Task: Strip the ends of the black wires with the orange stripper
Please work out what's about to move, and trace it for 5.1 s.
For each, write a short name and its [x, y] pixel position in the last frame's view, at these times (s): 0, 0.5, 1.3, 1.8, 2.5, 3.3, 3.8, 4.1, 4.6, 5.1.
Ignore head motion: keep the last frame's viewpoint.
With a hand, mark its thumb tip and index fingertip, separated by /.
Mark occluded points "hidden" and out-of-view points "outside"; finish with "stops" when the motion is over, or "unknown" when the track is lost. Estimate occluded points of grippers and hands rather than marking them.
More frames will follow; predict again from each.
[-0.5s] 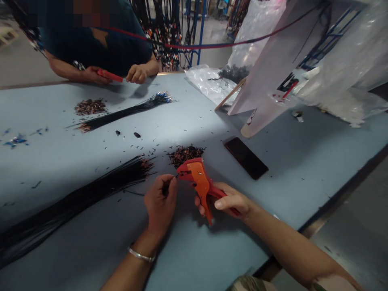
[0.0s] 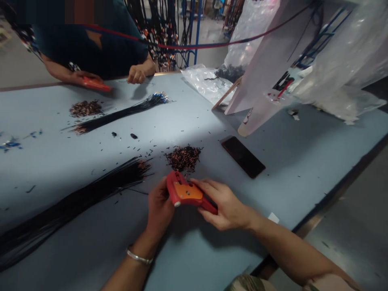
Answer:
orange and red wire stripper: [193, 194] [190, 189] [188, 185] [188, 186] [189, 185] [195, 174] [199, 176] [200, 179] [200, 182] [202, 183]
thin black wire: [159, 196] [159, 196] [159, 196] [158, 196] [160, 197] [163, 189] [164, 190] [163, 188] [164, 188] [165, 189]
left hand: [181, 186]/[182, 183] [185, 188]/[184, 184] [183, 185]/[183, 180] [181, 185]/[182, 181] [185, 186]/[184, 183] [175, 180]/[177, 180] [174, 182]/[176, 181] [171, 179]/[174, 180] [174, 180]/[177, 179] [175, 181]/[178, 181]
right hand: [201, 210]/[190, 182] [201, 199]/[190, 176] [198, 193]/[188, 177] [197, 193]/[186, 177] [199, 189]/[191, 180] [199, 184]/[195, 167] [206, 197]/[195, 188] [210, 198]/[195, 192] [212, 204]/[197, 197] [214, 204]/[198, 196]

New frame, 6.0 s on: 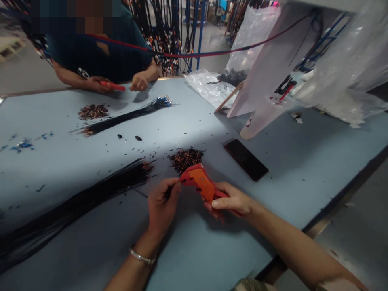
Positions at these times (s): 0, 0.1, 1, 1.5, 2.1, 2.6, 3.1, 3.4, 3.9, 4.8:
orange and red wire stripper: [206, 187] [206, 187] [208, 180] [206, 181] [192, 195] [191, 188] [191, 187] [194, 182] [208, 175] [205, 182]
thin black wire: [167, 192] [168, 192] [166, 189] [165, 188] [160, 201] [160, 200] [161, 201] [165, 195] [169, 189] [167, 189]
left hand: [179, 184]/[182, 184] [179, 184]/[182, 184] [174, 181]/[177, 181] [174, 181]/[175, 181] [185, 189]/[184, 189] [185, 186]/[186, 186] [187, 187]/[186, 186] [181, 182]/[184, 181] [178, 180]/[176, 168] [176, 180]/[179, 178]
right hand: [212, 206]/[205, 201] [211, 207]/[205, 202] [211, 200]/[206, 197] [214, 202]/[202, 196] [200, 201]/[191, 184] [199, 195]/[189, 179] [202, 194]/[193, 185] [201, 191]/[193, 180] [210, 193]/[200, 184] [214, 203]/[200, 196]

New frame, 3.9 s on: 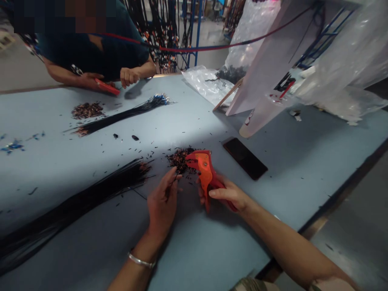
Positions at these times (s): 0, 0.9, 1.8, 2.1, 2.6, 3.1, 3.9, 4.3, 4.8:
orange and red wire stripper: [207, 175] [204, 182] stops
left hand: [177, 181]/[174, 168] [174, 180]/[177, 178] [176, 182]/[179, 181] [176, 183]/[179, 182] [176, 183]/[179, 182] [175, 182]/[178, 182] [174, 181]/[176, 182] [172, 180]/[174, 182] [170, 179]/[171, 179]
right hand: [209, 193]/[199, 184] [213, 204]/[199, 197] [214, 206]/[198, 201] stops

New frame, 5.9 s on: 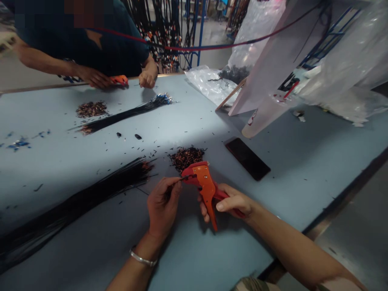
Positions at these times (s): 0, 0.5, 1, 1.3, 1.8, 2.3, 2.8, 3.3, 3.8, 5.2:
orange and red wire stripper: [207, 186] [207, 187] [207, 186] [207, 186] [208, 187] [209, 181] [210, 178] [202, 197] [195, 191] [195, 189]
thin black wire: [169, 189] [169, 190] [169, 190] [169, 191] [169, 192] [167, 190] [166, 189] [165, 197] [162, 199] [162, 198]
left hand: [179, 184]/[182, 182] [180, 185]/[183, 183] [180, 184]/[182, 184] [180, 183]/[182, 185] [180, 184]/[183, 184] [177, 181]/[180, 181] [175, 180]/[177, 181] [182, 185]/[184, 184] [190, 189]/[188, 184] [189, 189]/[188, 190]
right hand: [218, 209]/[200, 202] [218, 210]/[201, 202] [213, 206]/[203, 203] [211, 206]/[205, 203] [208, 207]/[212, 207] [212, 200]/[210, 199] [215, 198]/[204, 194] [205, 207]/[198, 190] [203, 197]/[195, 178] [204, 195]/[196, 187]

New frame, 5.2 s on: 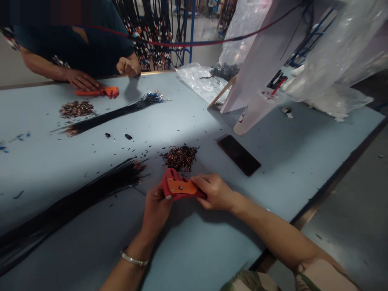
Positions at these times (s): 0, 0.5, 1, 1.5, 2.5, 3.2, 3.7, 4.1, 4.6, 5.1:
orange and red wire stripper: [189, 188] [187, 185] [181, 221] [197, 184] [187, 190] [203, 178] [195, 190] [189, 199] [206, 188] [206, 188]
thin black wire: [155, 199] [154, 198] [153, 190] [148, 188] [147, 186] [148, 185] stops
left hand: [182, 188]/[181, 189] [181, 185]/[182, 183] [163, 178]/[164, 177] [154, 178]/[157, 175] [154, 176]/[158, 174] [155, 177]/[159, 174] stops
right hand: [198, 193]/[190, 186] [197, 193]/[189, 186] [193, 203]/[182, 201] [206, 186]/[198, 175] [194, 200]/[191, 181] [213, 185]/[207, 170] [203, 191]/[196, 179] [196, 203]/[189, 186] [214, 195]/[205, 176] [212, 198]/[208, 178]

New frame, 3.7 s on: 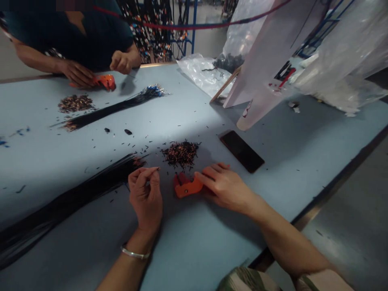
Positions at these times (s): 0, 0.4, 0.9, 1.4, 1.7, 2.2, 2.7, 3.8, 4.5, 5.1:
orange and red wire stripper: [195, 186] [189, 195] [206, 184] [207, 184] [205, 169] [189, 184] [193, 179] [201, 178] [200, 180] [199, 181]
thin black wire: [148, 182] [148, 181] [149, 181] [149, 180] [148, 181] [147, 183] [156, 183] [160, 187] stops
left hand: [155, 173]/[158, 169] [154, 172]/[158, 169] [155, 172]/[159, 169] [156, 170]/[159, 168] [155, 171]/[160, 169] [156, 171]/[159, 168] [164, 173]/[166, 171] [169, 176]/[174, 174] [171, 180]/[175, 178] [170, 180]/[175, 180]
right hand: [204, 187]/[196, 175] [196, 199]/[190, 182] [214, 191]/[206, 173] [213, 195]/[208, 174] [209, 183]/[208, 162] [198, 194]/[190, 175] [204, 196]/[189, 189] [211, 195]/[193, 189] [210, 199]/[193, 192] [205, 202]/[194, 196]

